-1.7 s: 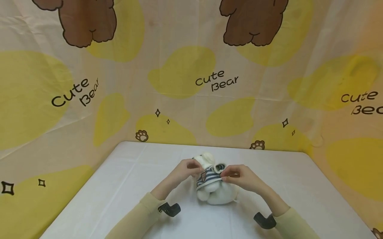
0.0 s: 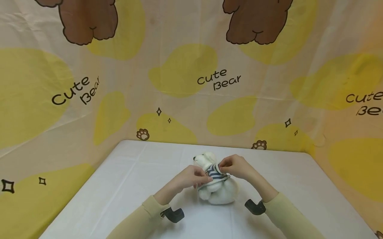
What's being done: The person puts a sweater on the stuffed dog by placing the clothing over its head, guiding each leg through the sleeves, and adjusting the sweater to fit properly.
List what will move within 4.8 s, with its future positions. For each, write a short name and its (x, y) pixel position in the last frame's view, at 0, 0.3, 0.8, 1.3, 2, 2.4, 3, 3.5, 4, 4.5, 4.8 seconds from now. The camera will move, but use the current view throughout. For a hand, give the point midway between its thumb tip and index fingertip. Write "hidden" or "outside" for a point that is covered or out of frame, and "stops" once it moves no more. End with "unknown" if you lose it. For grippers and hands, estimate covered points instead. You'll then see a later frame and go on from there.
blue and white striped sweater: (214, 176) (215, 176) (214, 178) (213, 179) (214, 179) (214, 178) (214, 178) (215, 180) (214, 184) (215, 182) (217, 180)
left hand: (207, 182) (208, 186) (205, 187) (207, 183) (208, 182) (209, 181) (209, 184) (206, 188) (203, 196) (206, 190) (212, 190)
right hand: (217, 169) (219, 170) (220, 175) stops

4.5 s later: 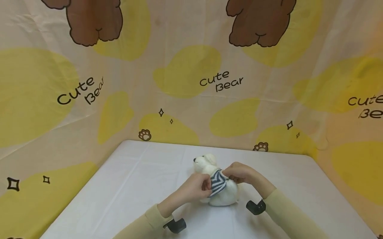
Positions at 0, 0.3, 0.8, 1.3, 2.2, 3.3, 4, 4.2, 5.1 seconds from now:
blue and white striped sweater: (217, 183) (219, 181) (219, 180) (218, 185) (211, 184) (208, 182) (206, 182) (208, 180) (219, 169)
left hand: (208, 191) (213, 190) (214, 190) (212, 199) (198, 195) (201, 169) (199, 183) (201, 181) (207, 165)
right hand: (224, 177) (223, 177) (225, 178) (224, 179) (223, 182) (221, 178) (215, 168) (216, 169) (228, 178)

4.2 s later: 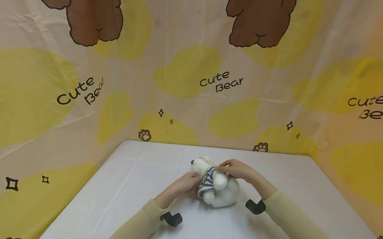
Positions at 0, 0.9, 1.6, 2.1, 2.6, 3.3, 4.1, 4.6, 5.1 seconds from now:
white stuffed dog: (215, 184) (217, 180) (223, 186) stops
blue and white striped sweater: (208, 181) (219, 169) (231, 180) (235, 182) (230, 180) (228, 182) stops
left hand: (200, 181) (207, 166) (225, 179) (225, 179) (217, 171) (217, 173) (214, 174) (215, 169) (217, 170)
right hand: (216, 169) (227, 179) (235, 190) (237, 174) (234, 178) (229, 179) (234, 189) (238, 197) (237, 190)

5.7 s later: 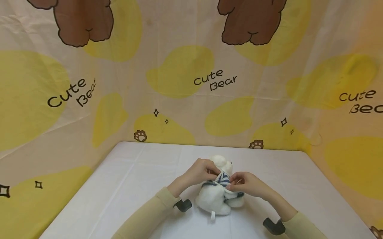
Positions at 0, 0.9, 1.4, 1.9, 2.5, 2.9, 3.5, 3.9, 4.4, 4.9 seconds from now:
right hand: (227, 186) (227, 187) (226, 189) (232, 197) (223, 186) (224, 187) (227, 190) (229, 191) (227, 189) (225, 188)

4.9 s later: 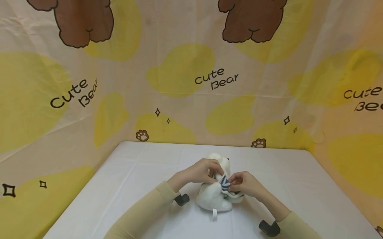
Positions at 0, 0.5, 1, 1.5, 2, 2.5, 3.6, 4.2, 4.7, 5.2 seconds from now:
white stuffed dog: (217, 185) (217, 184) (217, 184) (217, 184) (217, 183) (217, 183) (221, 165) (221, 166) (216, 174) (215, 175)
blue and white striped sweater: (224, 183) (224, 183) (223, 183) (223, 185) (223, 185) (224, 186) (223, 177) (217, 178) (217, 188) (218, 189)
left hand: (217, 179) (215, 175) (214, 171) (212, 170) (208, 182) (209, 176) (214, 164) (209, 165) (207, 173) (198, 167)
right hand: (226, 188) (228, 190) (228, 192) (230, 188) (229, 196) (232, 188) (226, 171) (226, 171) (225, 178) (229, 171)

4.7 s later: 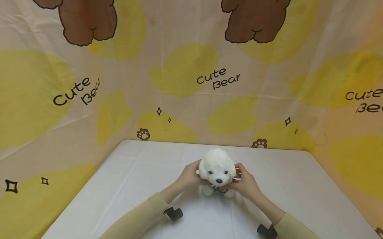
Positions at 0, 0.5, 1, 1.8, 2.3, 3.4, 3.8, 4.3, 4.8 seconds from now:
blue and white striped sweater: (218, 188) (219, 188) (221, 188) (220, 187) (220, 180) stops
left hand: (208, 173) (199, 166) (209, 157) (213, 159) (203, 151) (214, 149) stops
right hand: (226, 178) (230, 171) (219, 157) (220, 160) (228, 168) (232, 176) (236, 177) (234, 184) (229, 165)

